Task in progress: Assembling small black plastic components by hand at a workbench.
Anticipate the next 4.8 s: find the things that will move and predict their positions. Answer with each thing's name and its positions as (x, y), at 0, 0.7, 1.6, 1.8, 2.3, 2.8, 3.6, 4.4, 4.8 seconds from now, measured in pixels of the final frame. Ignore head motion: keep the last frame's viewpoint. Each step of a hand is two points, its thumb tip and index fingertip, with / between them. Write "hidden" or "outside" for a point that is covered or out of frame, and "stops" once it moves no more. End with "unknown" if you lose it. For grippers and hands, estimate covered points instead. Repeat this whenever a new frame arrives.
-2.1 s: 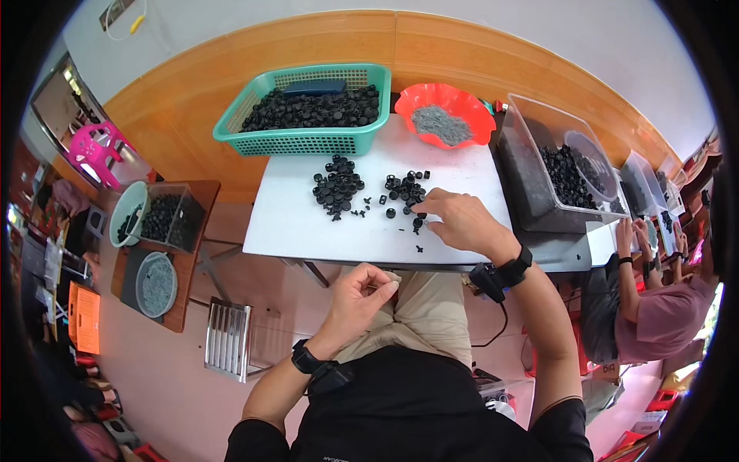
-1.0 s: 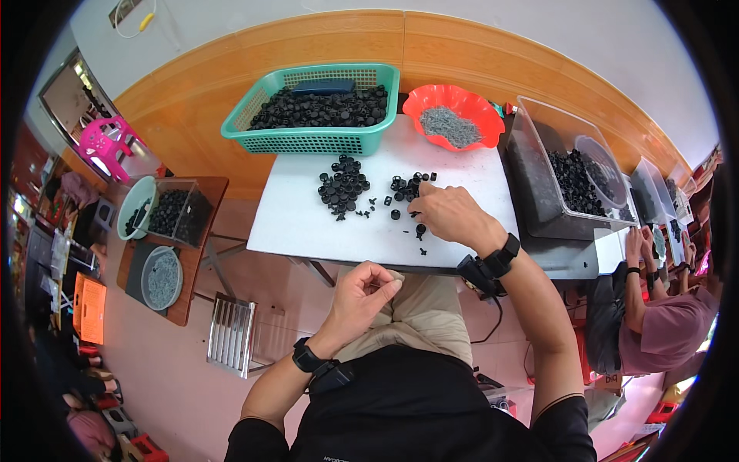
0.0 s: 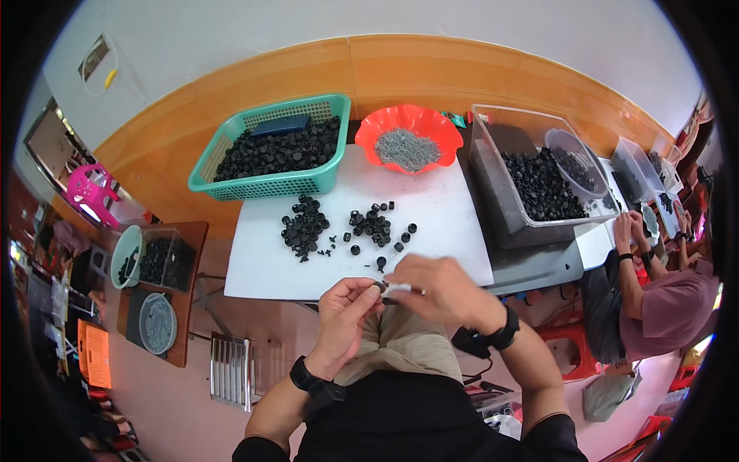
pinch of small grey pins: hidden hidden (421, 149) (419, 147) (428, 176) (438, 228) (439, 233) stops
right hand: (398, 296)/(392, 281) (427, 162)/(421, 144) (425, 150)/(425, 145) (424, 149)/(426, 145) (434, 177)/(436, 176) (444, 230)/(444, 221) (448, 230)/(446, 221) (434, 216)/(426, 210) (403, 270)/(401, 264)

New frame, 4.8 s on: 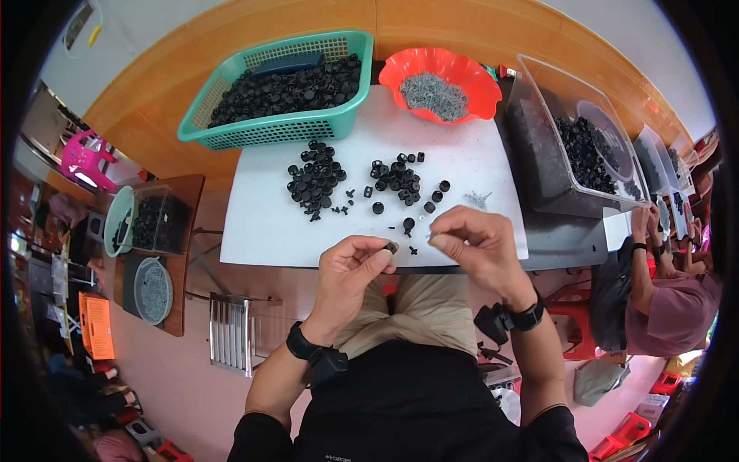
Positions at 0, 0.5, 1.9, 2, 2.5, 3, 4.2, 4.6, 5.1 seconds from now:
small black plastic insert: (391, 247) (399, 259) (419, 256) (420, 256) (427, 264) (435, 262) (439, 265) (457, 259) (462, 256)
small grey pin: (430, 236) (404, 261) (417, 254) (418, 253) (426, 255) (434, 256) (436, 260) (452, 255) (455, 252)
left hand: (384, 255)/(385, 245) (388, 264)/(393, 252) (414, 263)/(421, 251) (414, 264)/(421, 241) (419, 266)/(427, 246) (418, 262)/(427, 245) (425, 267)/(431, 248) (408, 237)/(401, 215) (409, 227)/(400, 213)
right hand: (436, 238)/(433, 230) (409, 268)/(406, 258) (429, 276)/(424, 249) (430, 275)/(426, 247) (435, 274)/(424, 249) (438, 269)/(440, 248) (438, 271)/(453, 259) (454, 265)/(466, 253) (457, 262)/(468, 249)

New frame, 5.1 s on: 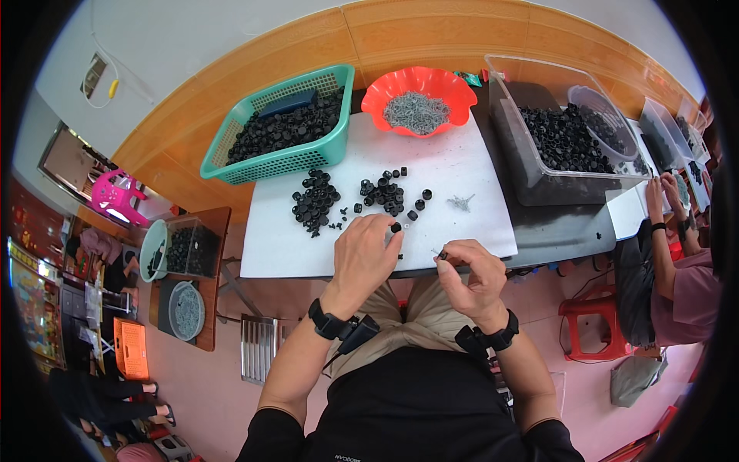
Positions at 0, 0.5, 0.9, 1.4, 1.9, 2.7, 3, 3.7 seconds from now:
small black plastic insert: (443, 255) (428, 255) (428, 257) (420, 263) (410, 267) (410, 269) (411, 268) hidden
round black plastic housing: (395, 228) (406, 247) (411, 256) (402, 259) (402, 262) (405, 266) (407, 267) (410, 270)
left hand: (399, 235)/(391, 223) (407, 254)/(403, 243) (403, 259)/(408, 249) (391, 261)/(398, 250) (386, 263)/(394, 253) (391, 268)/(399, 260) (393, 268)/(400, 261) (398, 271)/(404, 264)
right hand: (441, 262)/(447, 248) (427, 263)/(432, 249) (425, 265)/(430, 250) (419, 272)/(424, 257) (411, 274)/(411, 261) (413, 277)/(414, 261) (414, 277)/(415, 260) (419, 277)/(420, 263)

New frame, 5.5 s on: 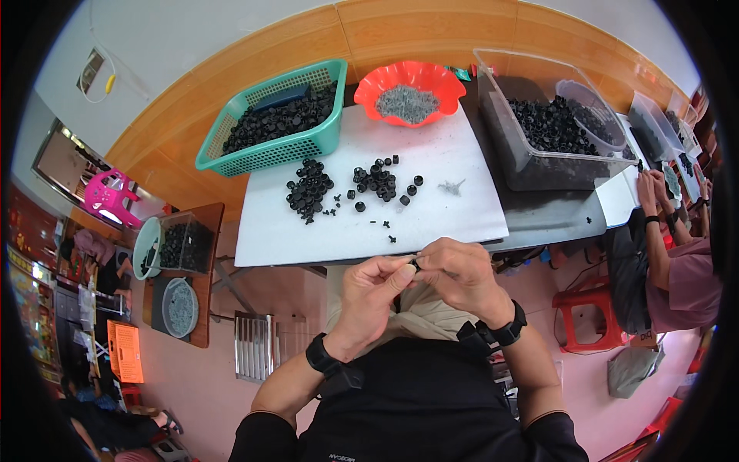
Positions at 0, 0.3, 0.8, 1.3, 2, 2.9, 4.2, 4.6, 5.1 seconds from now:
round black plastic housing: (415, 264) (414, 263) (421, 282) (406, 275) hidden hidden hidden hidden hidden
left hand: (405, 269)/(410, 260) (406, 268)/(410, 257) (411, 282)/(407, 264) (396, 276)/(394, 264) (292, 159)/(288, 150) (384, 258)/(384, 249) (388, 261)/(387, 254) (388, 262)/(388, 255) (382, 251)/(381, 240)
right hand: (419, 271)/(422, 264) (417, 274)/(413, 257) (415, 294)/(404, 272) (405, 292)/(393, 268) (440, 246)/(437, 233) (475, 191)/(464, 182) (420, 204)/(413, 193) (406, 203)/(400, 197) (400, 210)/(399, 203)

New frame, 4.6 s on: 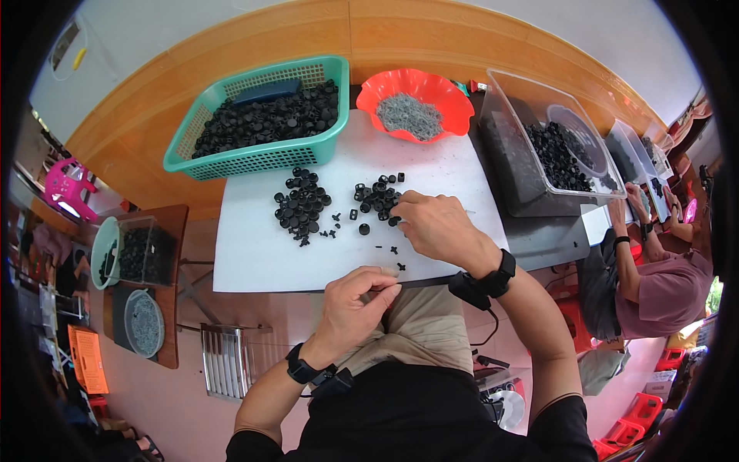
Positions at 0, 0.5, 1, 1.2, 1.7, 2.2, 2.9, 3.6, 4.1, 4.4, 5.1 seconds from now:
small black plastic insert: hidden (400, 227) (401, 287) (401, 283) (411, 290) (409, 280) (418, 288) (427, 294) (433, 292) (437, 291) (438, 287)
small grey pin: hidden hidden hidden hidden hidden (443, 267) (421, 285) (428, 287) (432, 288) (435, 288) (436, 281)
round black plastic housing: (394, 221) (403, 222) (413, 223) stops
left hand: (395, 290)/(394, 282) (390, 280)/(387, 266) (389, 287)/(392, 279) (391, 287)/(393, 279) (400, 297)/(403, 288) (397, 286)/(401, 277) (407, 292)/(412, 283) (418, 297)/(422, 291) (420, 292)/(426, 281) (424, 293)/(431, 281) (426, 287)/(428, 278)
right hand: (409, 224)/(401, 218) (407, 235)/(406, 227) (417, 292)/(422, 275) (471, 223)/(471, 209) (479, 208)/(470, 200) (449, 268)/(448, 262) (426, 296)/(425, 285) (428, 306)/(427, 282) (430, 304)/(427, 277) (433, 303)/(435, 279) (438, 295)/(446, 281)

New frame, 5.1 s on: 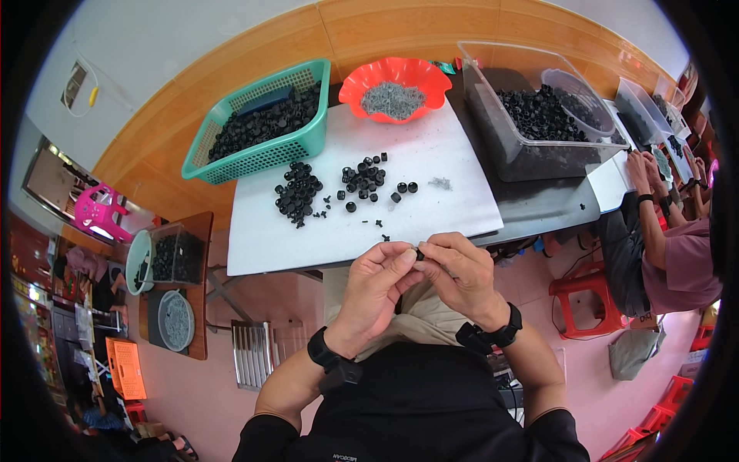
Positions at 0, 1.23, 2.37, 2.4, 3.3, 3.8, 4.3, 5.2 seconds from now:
small black plastic insert: (419, 254) (448, 239) (429, 250) (430, 251) (430, 253) (435, 255) hidden hidden
small grey pin: (417, 248) (440, 236) hidden hidden hidden hidden hidden hidden
round black plastic housing: (396, 198) (402, 221) (415, 247) (415, 247) (425, 251) (431, 253) (435, 256) (441, 271)
left hand: (406, 254)/(410, 247) (400, 230)/(402, 215) (400, 248)/(414, 232) (401, 248)/(415, 233) (411, 251)/(424, 239) (415, 255)/(426, 247) (423, 260)/(429, 248) (433, 272)/(440, 264)
right hand: (421, 263)/(424, 246) (444, 249)/(450, 230) (427, 260)/(430, 240) (427, 260)/(430, 240) (430, 263)/(434, 245) (435, 266)/(440, 248) (440, 267)/(445, 253) (444, 277)/(444, 264)

